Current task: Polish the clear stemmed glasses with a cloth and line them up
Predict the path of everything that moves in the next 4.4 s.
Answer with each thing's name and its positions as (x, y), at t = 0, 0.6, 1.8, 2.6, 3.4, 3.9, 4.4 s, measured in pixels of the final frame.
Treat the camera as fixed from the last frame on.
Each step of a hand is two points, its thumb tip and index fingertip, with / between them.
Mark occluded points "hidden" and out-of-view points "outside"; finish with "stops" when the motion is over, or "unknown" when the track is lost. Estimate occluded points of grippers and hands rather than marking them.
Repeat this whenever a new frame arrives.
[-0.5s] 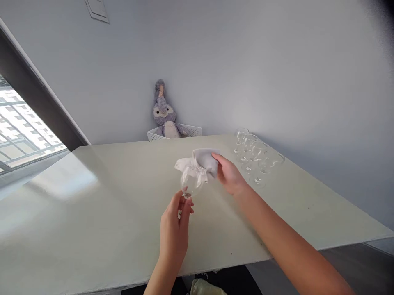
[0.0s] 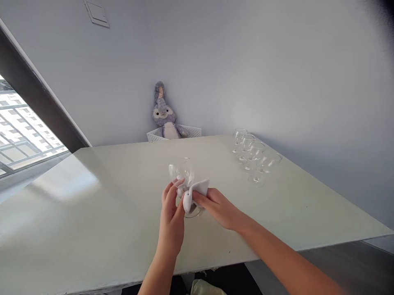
white polishing cloth: (195, 195) (190, 215) (196, 199) (204, 197) (240, 262) hidden hidden
clear stemmed glass: (183, 180) (179, 190) (176, 186) (165, 180) (208, 178) (273, 179) (272, 180)
left hand: (185, 193)/(185, 181) (187, 185)/(175, 166) (165, 172)/(174, 169) (153, 180)/(152, 170) (216, 178)/(199, 157) (295, 182)/(274, 161) (290, 186)/(261, 156)
right hand: (194, 192)/(190, 204) (189, 207)/(193, 215) (193, 198)/(200, 211) (195, 190)/(199, 196) (244, 242)/(251, 284) unknown

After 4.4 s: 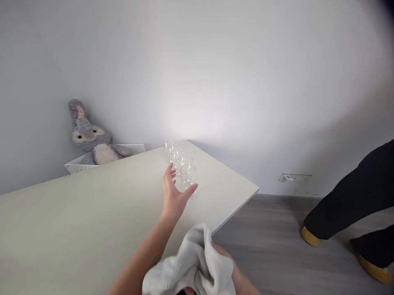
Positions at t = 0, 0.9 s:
left hand: (194, 183)/(173, 165) (107, 242)/(114, 216)

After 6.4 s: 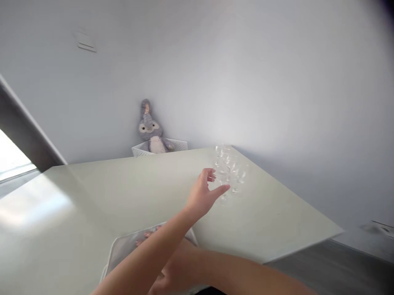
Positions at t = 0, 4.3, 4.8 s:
clear stemmed glass: hidden (211, 166) (232, 167)
left hand: (227, 184)/(217, 173) (120, 205)/(125, 204) unknown
right hand: (147, 294)/(127, 260) (150, 186)/(142, 170) (227, 165)/(238, 156)

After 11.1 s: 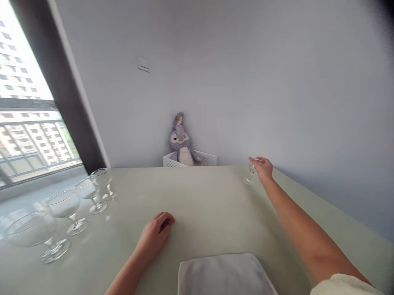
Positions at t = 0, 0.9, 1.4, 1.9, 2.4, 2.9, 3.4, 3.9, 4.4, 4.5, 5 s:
white polishing cloth: (223, 276) (223, 276) (223, 276) (223, 276) (223, 276) (223, 276) (223, 276) (223, 276) (223, 276) (223, 276) (231, 260)
clear stemmed glass: (38, 234) (38, 234) (38, 234) (38, 234) (38, 234) (38, 234) (38, 234) (35, 233) (15, 238) (22, 231) (157, 179)
clear stemmed glass: (252, 170) (122, 175) (118, 177) stops
right hand: (254, 157)/(255, 157) (118, 161)/(120, 161) (116, 161)/(118, 161) (181, 158)/(177, 157) outside outside outside outside (247, 271)/(238, 243) (253, 278)/(249, 252) (260, 230)/(258, 230)

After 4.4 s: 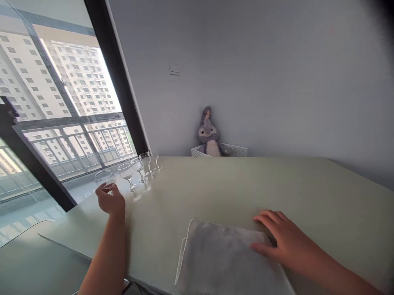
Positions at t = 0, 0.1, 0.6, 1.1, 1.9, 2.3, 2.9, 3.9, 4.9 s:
white polishing cloth: (228, 259) (228, 259) (250, 236) (288, 168) (268, 196) (265, 205) (292, 227) (299, 254) (286, 235)
clear stemmed glass: (106, 182) (109, 179) (177, 155) (237, 184) (245, 205) (250, 218) (248, 218) (251, 265) (244, 243)
left hand: (115, 185)/(106, 183) (117, 183)/(108, 179) (181, 165)/(180, 162) (227, 192)/(226, 193) (231, 204)/(237, 200) (229, 212)/(235, 208) (233, 218)/(241, 209) (254, 282)/(263, 291) (238, 244)/(233, 257)
right hand: (254, 245)/(251, 223) (261, 252)/(262, 233) (271, 208)/(271, 209) (276, 176)/(269, 174) (271, 230)/(243, 211) (278, 236)/(256, 235) (318, 268)/(277, 221) outside (308, 284)/(269, 263)

